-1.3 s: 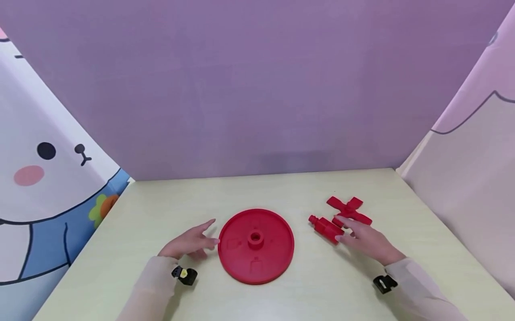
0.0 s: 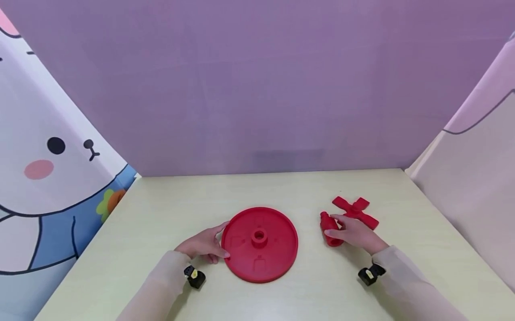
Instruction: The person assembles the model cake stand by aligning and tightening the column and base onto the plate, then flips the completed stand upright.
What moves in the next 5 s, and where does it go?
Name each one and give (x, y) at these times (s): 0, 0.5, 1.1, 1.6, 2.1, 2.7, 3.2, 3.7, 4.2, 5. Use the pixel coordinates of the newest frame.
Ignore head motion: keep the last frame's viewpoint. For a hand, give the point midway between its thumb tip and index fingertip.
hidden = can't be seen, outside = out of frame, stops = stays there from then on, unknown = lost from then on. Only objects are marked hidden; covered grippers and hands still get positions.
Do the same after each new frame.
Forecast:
red cylindrical column: (330, 229) (327, 228) (325, 228) (323, 228) (309, 226) (290, 227) (279, 225) (272, 231) (270, 228) (264, 225)
right hand: (327, 226) (325, 226) (326, 230) (324, 227) (311, 226) (290, 225) (280, 224) (275, 228) (272, 223) (257, 217)

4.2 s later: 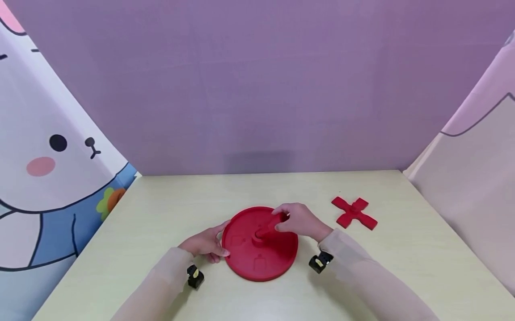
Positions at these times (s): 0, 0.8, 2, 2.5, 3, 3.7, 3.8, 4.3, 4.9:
red cylindrical column: (270, 226) (264, 224) (259, 228) stops
right hand: (272, 222) (258, 216) (260, 215) (259, 217) (256, 222) (255, 222) (255, 223) (257, 216) (256, 220)

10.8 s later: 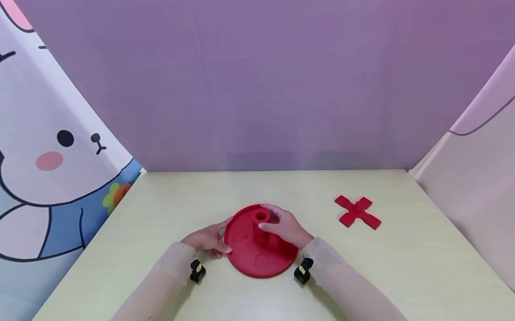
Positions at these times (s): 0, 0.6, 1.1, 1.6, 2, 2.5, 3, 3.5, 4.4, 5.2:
right hand: (258, 218) (256, 220) (258, 219) (289, 207) (318, 203) (354, 204) (363, 211) (364, 215) (363, 219) (359, 218)

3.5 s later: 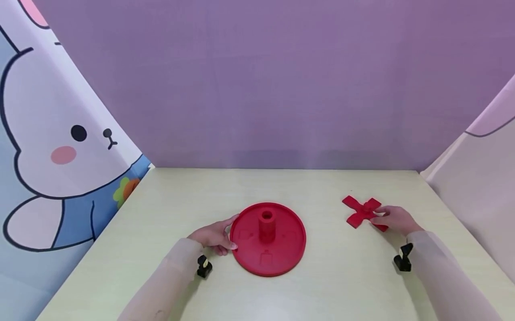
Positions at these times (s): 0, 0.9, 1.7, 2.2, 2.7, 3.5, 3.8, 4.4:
red cross-shaped base: (364, 211) (363, 211) (366, 210) (363, 209) (359, 208) (333, 204) (324, 201) (297, 198)
right hand: (373, 217) (371, 220) (367, 219) (364, 215) (364, 210) (340, 209) (330, 208) (306, 206)

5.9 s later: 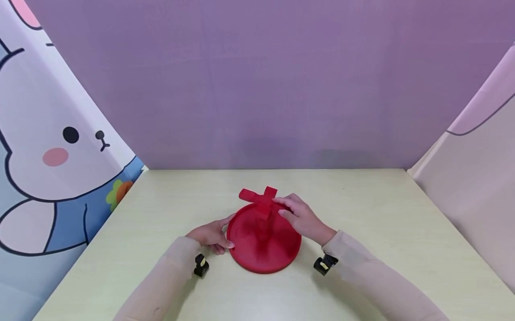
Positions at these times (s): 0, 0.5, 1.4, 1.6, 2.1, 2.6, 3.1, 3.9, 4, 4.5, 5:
red cross-shaped base: (266, 202) (263, 206) (262, 210) (264, 210) (264, 210) (262, 212) (261, 215) stops
right hand: (274, 207) (272, 210) (270, 219) (274, 207) (270, 209) (269, 216) (269, 214) (274, 214) (275, 216) (273, 225) (274, 217)

